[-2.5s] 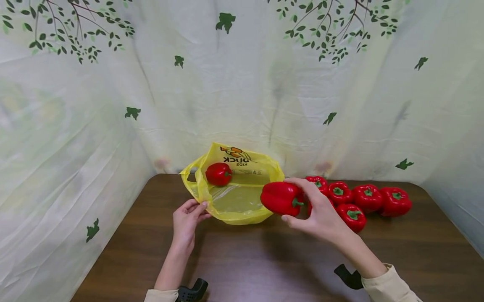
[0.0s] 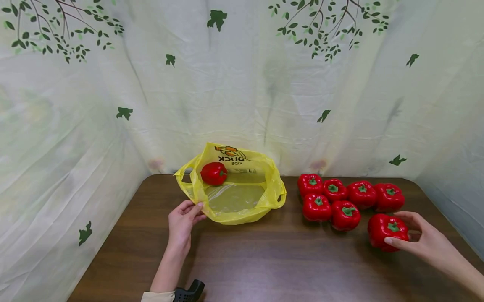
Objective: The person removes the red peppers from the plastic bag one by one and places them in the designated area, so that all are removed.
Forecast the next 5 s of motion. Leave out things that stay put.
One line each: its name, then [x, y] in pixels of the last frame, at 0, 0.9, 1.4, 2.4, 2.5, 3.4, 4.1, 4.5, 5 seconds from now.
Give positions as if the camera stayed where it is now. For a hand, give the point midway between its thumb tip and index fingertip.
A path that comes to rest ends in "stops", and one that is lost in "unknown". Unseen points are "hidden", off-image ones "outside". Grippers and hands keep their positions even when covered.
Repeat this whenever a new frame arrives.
red bell pepper: [387, 232] [381, 223] [377, 218] stops
right hand: [383, 225] [376, 220] [374, 217] [377, 213] [372, 212] [290, 216] [236, 203] [220, 187] [211, 175]

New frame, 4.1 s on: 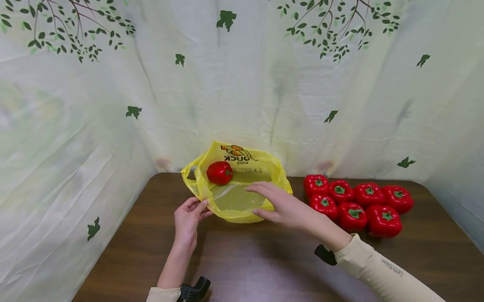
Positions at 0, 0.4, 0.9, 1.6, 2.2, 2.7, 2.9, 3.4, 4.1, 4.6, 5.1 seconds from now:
red bell pepper: [219, 173] [219, 173] [219, 173] [218, 172] [218, 174] [223, 182] [225, 182] [232, 181] [245, 187] [269, 196] [300, 209]
right hand: [243, 202] [226, 186] [217, 174] [211, 169] [211, 174] [216, 181] [219, 181] [225, 180] [238, 186] [260, 197] [293, 209]

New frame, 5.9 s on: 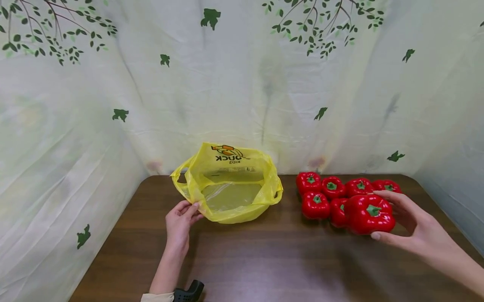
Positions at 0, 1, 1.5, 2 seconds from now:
red bell pepper: [369, 214] [421, 225] [411, 221] [407, 219]
right hand: [366, 212] [416, 219] [408, 215] [403, 215]

